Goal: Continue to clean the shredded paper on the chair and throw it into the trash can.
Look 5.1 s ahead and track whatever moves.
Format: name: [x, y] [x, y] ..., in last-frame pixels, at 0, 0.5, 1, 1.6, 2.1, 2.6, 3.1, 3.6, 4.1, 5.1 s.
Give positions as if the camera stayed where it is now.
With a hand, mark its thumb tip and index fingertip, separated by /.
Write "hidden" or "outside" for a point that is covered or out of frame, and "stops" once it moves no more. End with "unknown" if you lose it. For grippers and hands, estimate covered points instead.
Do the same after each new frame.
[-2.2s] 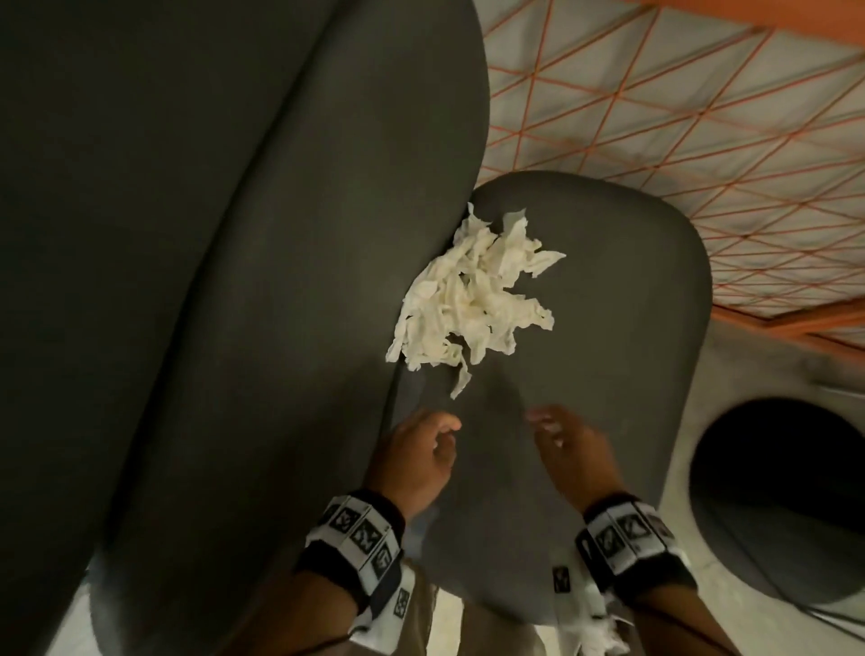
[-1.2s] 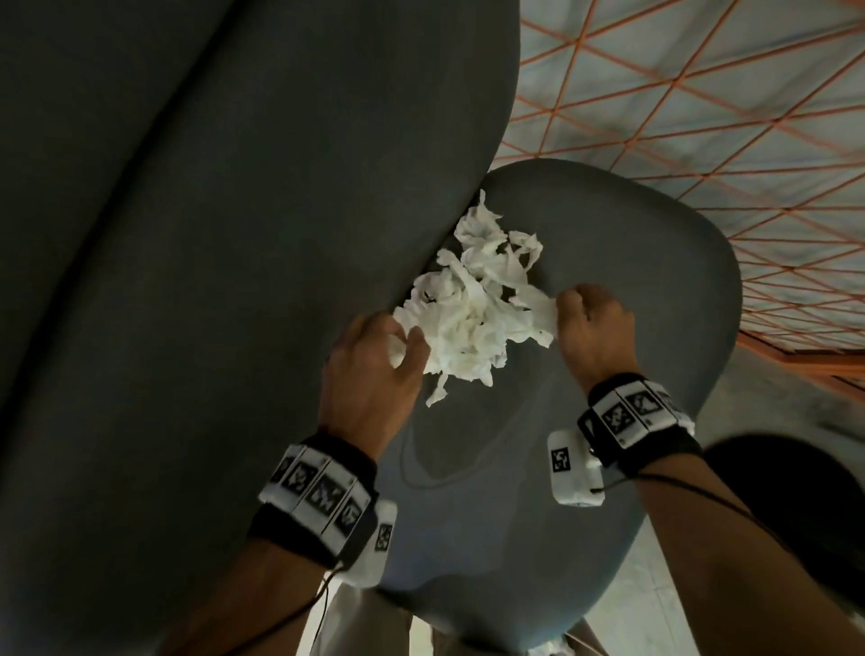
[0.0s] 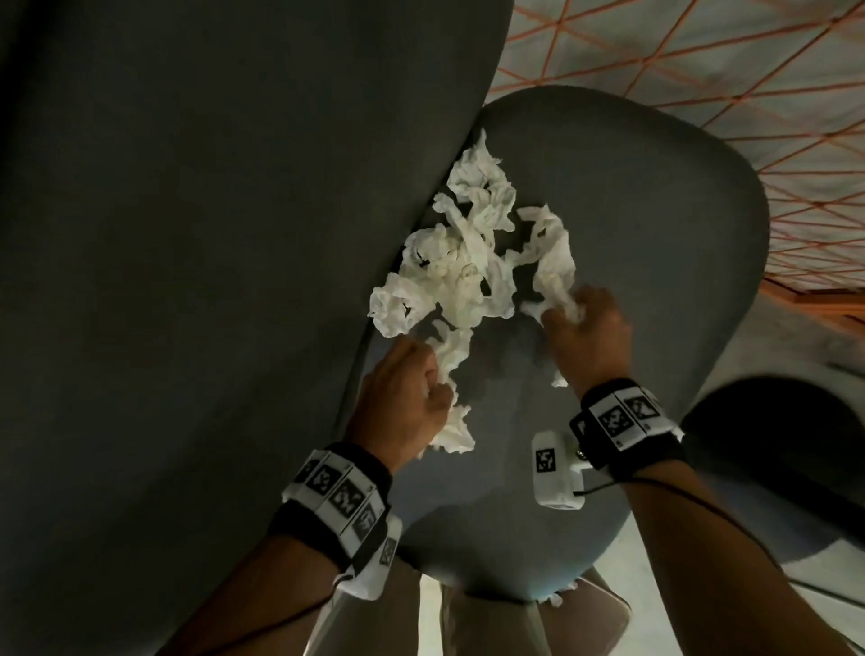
bunch of white shredded paper: [450, 399] [425, 370] [429, 402] [460, 386] [427, 403] [431, 370] [433, 451] [414, 470] [437, 450] [514, 655]
bunch of white shredded paper: [554, 277] [544, 300] [540, 298] [518, 346] [518, 279] [537, 334] [524, 292] [538, 384] [565, 461] [501, 652]
left hand: [443, 389]/[431, 387] [428, 316]/[408, 278] [431, 357]/[415, 374] [461, 340]/[453, 331] [421, 344]/[413, 370] [424, 338]/[420, 331] [414, 398]/[406, 434] [439, 409]/[423, 424] [448, 450]/[478, 436] outside
right hand: [554, 311]/[561, 304] [538, 293]/[545, 310] [529, 335]/[532, 323] [524, 342]/[533, 334] [515, 284]/[518, 306] [533, 329]/[531, 305] [506, 317]/[515, 310] [540, 387]/[548, 386] [610, 481]/[611, 477] outside

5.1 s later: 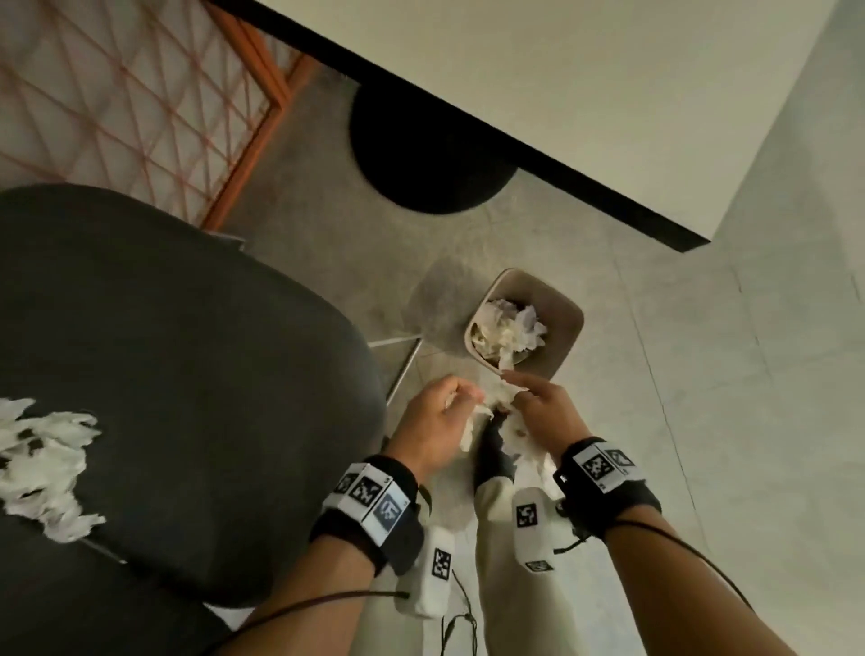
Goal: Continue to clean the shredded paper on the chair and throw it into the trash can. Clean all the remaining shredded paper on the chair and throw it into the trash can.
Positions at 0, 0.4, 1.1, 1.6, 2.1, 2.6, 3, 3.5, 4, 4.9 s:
bunch of white shredded paper: [473, 413] [526, 344] [512, 349] [510, 335] stops
bunch of white shredded paper: [514, 413] [544, 373] [530, 339] [523, 330] stops
bunch of white shredded paper: [47, 487] [47, 487] [47, 487] [47, 487] [47, 487] [47, 487] [47, 487] [54, 470] [71, 484] [62, 485]
bunch of white shredded paper: [1, 419] [1, 419] [1, 419] [1, 419] [1, 419] [1, 419] [1, 419] [66, 410] [101, 375] [31, 411]
left hand: [473, 388]/[485, 398] [532, 363]/[552, 341] [525, 355]/[528, 333] [480, 438]/[485, 426] [317, 563]/[322, 539] [176, 537]/[177, 514] [53, 512]/[9, 500] [47, 496]/[51, 492] [59, 534]/[41, 516] [45, 495]/[32, 495]
right hand: [513, 396]/[490, 382] [571, 340]/[560, 351] [562, 360]/[550, 326] [561, 468]/[536, 460] [588, 452]/[570, 455] [324, 420]/[299, 431] [89, 406]/[84, 408] [45, 424]/[35, 423] [26, 375]/[74, 369] outside/[22, 401]

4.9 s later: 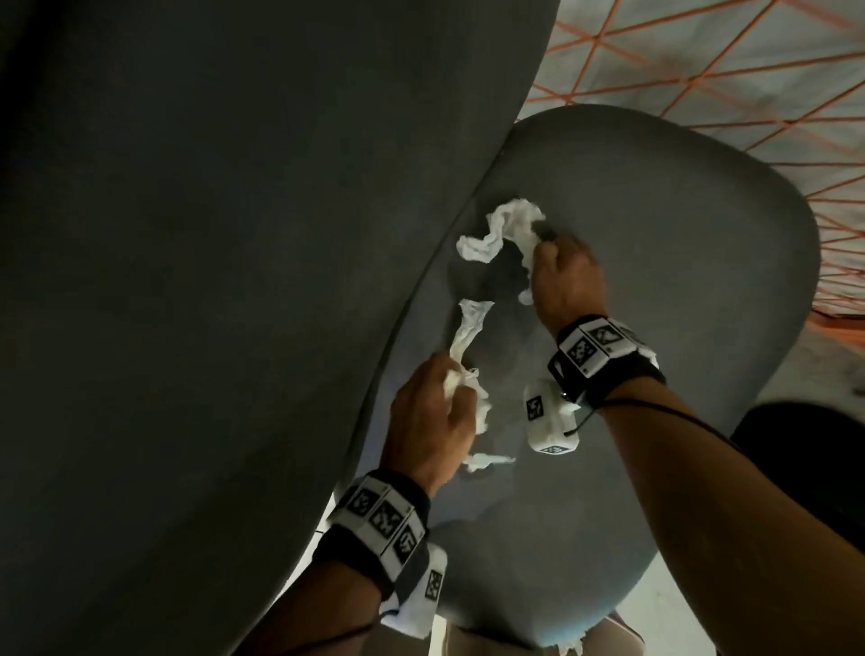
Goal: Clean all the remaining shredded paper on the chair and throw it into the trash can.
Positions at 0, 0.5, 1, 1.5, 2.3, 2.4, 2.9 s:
bunch of white shredded paper: [469, 381] [468, 361] [439, 439] [458, 548] outside outside outside
bunch of white shredded paper: [514, 237] [487, 225] [574, 356] [645, 580] outside outside outside
left hand: [466, 389]/[469, 385] [480, 371]/[475, 315] [436, 411]/[445, 406] [448, 422]/[447, 437] [522, 625]/[558, 590] outside/[568, 645] outside
right hand: [545, 243]/[538, 262] [482, 247]/[499, 210] [577, 345]/[585, 361] [594, 484]/[603, 509] outside outside outside

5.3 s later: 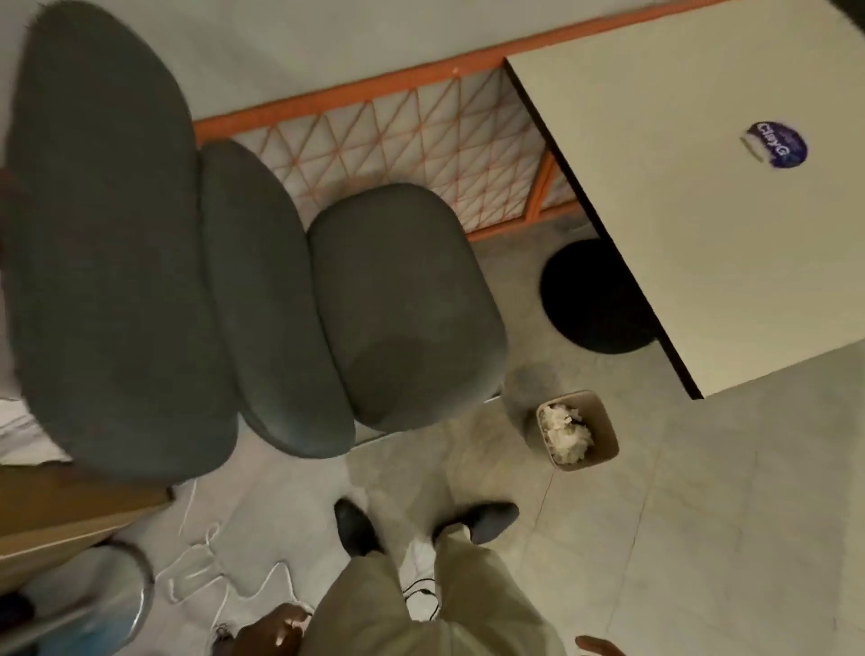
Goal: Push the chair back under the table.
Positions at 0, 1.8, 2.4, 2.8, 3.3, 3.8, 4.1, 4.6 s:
gray padded chair: [250, 291] [250, 291] [250, 291] [250, 291] [250, 291] [238, 274] [249, 275] [263, 267]

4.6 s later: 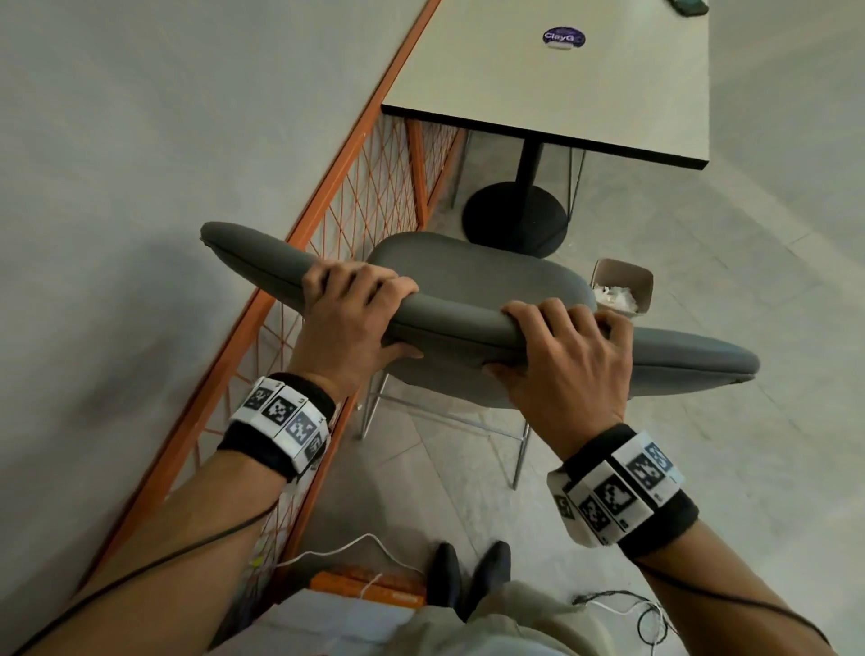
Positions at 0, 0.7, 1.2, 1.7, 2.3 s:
gray padded chair: [466, 329] [505, 237] [511, 197] [518, 160] [520, 145]
left hand: [416, 350]/[405, 285] [483, 211]/[471, 155] [499, 146]/[484, 98] [500, 95]/[489, 48] [501, 72]/[491, 26]
right hand: [491, 363]/[516, 314] [542, 210]/[566, 168] [549, 141]/[571, 105] [545, 85]/[568, 57] [545, 59]/[568, 35]

